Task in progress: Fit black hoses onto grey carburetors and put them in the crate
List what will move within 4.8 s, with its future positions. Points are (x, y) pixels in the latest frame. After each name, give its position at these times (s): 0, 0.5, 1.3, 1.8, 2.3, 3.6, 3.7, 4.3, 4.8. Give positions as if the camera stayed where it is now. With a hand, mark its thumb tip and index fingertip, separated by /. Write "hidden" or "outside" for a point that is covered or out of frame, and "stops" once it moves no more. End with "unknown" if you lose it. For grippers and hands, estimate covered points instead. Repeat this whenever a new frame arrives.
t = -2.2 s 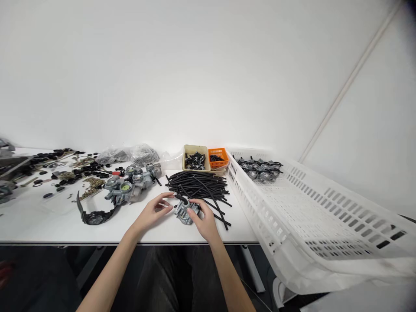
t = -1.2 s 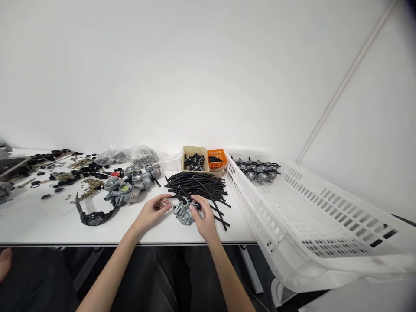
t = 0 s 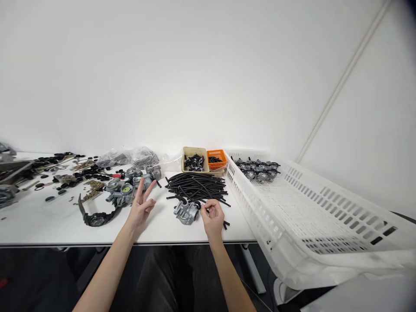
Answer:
grey carburetor: (187, 212) (187, 212) (187, 210) (191, 208) (184, 216) (174, 197) (180, 198) (179, 206) (174, 202)
long black hose: hidden hidden hidden hidden hidden (197, 206) (178, 221) (202, 225) (197, 226)
left hand: (156, 199)/(143, 177) (172, 207)/(173, 198) (174, 212)/(176, 196) (191, 206)/(192, 196) (177, 196)/(186, 200) (164, 197)/(167, 187) (168, 197)/(171, 187) (171, 195)/(184, 194) (169, 195)/(175, 191)
right hand: (203, 204)/(206, 208) (196, 203)/(194, 196) (184, 217)/(189, 204) (190, 211)/(192, 203) (201, 200)/(196, 200) (180, 213)/(189, 194) (176, 212)/(190, 189) (188, 208)/(183, 194) (183, 207)/(187, 192)

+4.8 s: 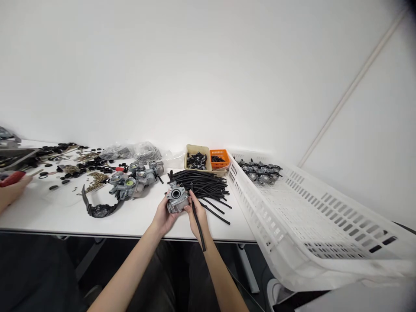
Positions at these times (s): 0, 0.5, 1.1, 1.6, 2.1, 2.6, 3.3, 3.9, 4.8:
long black hose: (198, 224) (224, 212) (228, 213) (222, 211) (220, 216) (222, 219) (221, 220) (218, 220) (218, 218)
left hand: (172, 192)/(177, 188) (163, 191)/(164, 187) (167, 191)/(165, 186) (165, 191)/(164, 186) (170, 190)/(166, 184) stops
right hand: (185, 204)/(189, 190) (215, 201)/(203, 198) (217, 202)/(205, 204) (196, 199)/(195, 200) (191, 202)/(190, 206) (192, 201)/(193, 207) (189, 203)/(190, 208) (188, 204)/(189, 209) (186, 205)/(185, 210)

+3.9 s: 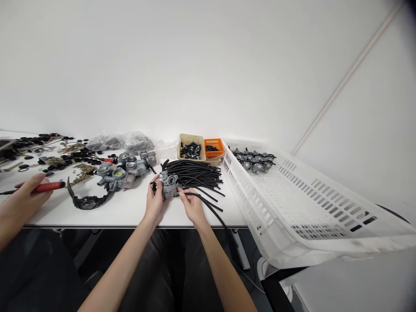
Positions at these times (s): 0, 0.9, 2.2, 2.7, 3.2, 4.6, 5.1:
grey carburetor: (168, 185) (167, 184) (167, 186) (168, 186) (175, 190) (175, 199) (175, 203)
long black hose: (211, 207) (211, 206) (204, 229) (202, 229) (208, 183) (164, 177) (152, 199)
left hand: (160, 179)/(159, 175) (161, 181)/(158, 175) (160, 181)/(158, 175) (159, 180)/(158, 175) (168, 182)/(169, 177) unknown
right hand: (180, 193)/(182, 198) (178, 194)/(178, 199) (175, 197)/(176, 206) (178, 194)/(177, 205) (182, 195)/(195, 189) (171, 214)/(185, 182) (171, 219)/(189, 178)

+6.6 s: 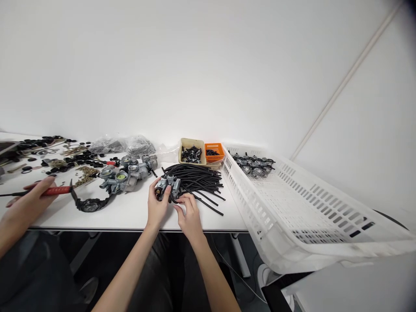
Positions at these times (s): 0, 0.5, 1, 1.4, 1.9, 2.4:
grey carburetor: (170, 188) (172, 189) (174, 190) (177, 194) (172, 201) (176, 207)
long black hose: (174, 198) (177, 198) (177, 200) (176, 202) (169, 212) (169, 216)
left hand: (169, 186)/(161, 178) (172, 187)/(165, 179) (172, 187)/(168, 180) (175, 189)/(173, 181) (169, 190)/(176, 188) (174, 194)/(181, 193)
right hand: (179, 205)/(175, 202) (187, 201)/(182, 201) (181, 202)/(183, 197) (182, 200)/(189, 188) (193, 194)/(188, 190) (187, 186)/(183, 180)

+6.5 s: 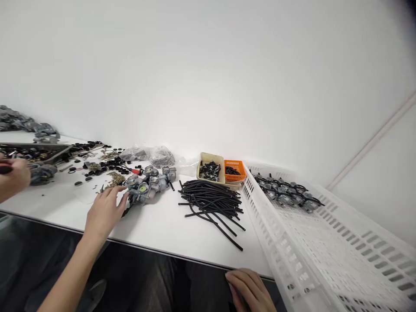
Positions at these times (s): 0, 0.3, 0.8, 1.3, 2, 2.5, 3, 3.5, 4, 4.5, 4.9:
grey carburetor with yellow-green mark: (141, 192) (131, 193) (180, 228) (198, 232) (195, 228) (196, 223) (200, 234) (199, 236) stops
short black hose: hidden hidden hidden hidden (225, 170) (215, 214) (218, 218) (219, 220) (218, 219) stops
left hand: (131, 194)/(128, 189) (137, 191)/(137, 191) (177, 223)/(178, 219) (195, 228)/(198, 207) (197, 245)/(192, 205) (203, 230)/(197, 213) (204, 235)/(203, 221) (203, 235)/(202, 222) stops
right hand: (233, 287)/(220, 276) (224, 271)/(217, 263) (220, 222)/(216, 218) (212, 172)/(209, 168) (220, 170)/(224, 166) (219, 214)/(218, 212) (219, 216)/(216, 214) (215, 219)/(215, 217) (215, 219)/(211, 214) (211, 221)/(208, 213) (209, 222)/(207, 213)

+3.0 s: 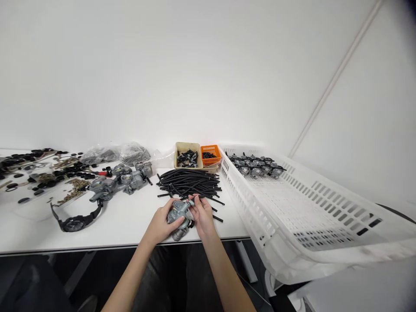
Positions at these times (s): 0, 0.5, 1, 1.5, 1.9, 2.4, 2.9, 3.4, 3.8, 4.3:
right hand: (196, 196)/(195, 195) (192, 199)/(194, 197) (192, 199)/(189, 196) (188, 202)/(186, 196) (187, 203)/(185, 196) (186, 204)/(184, 199) (183, 205)/(186, 200) (188, 202)/(183, 198) stops

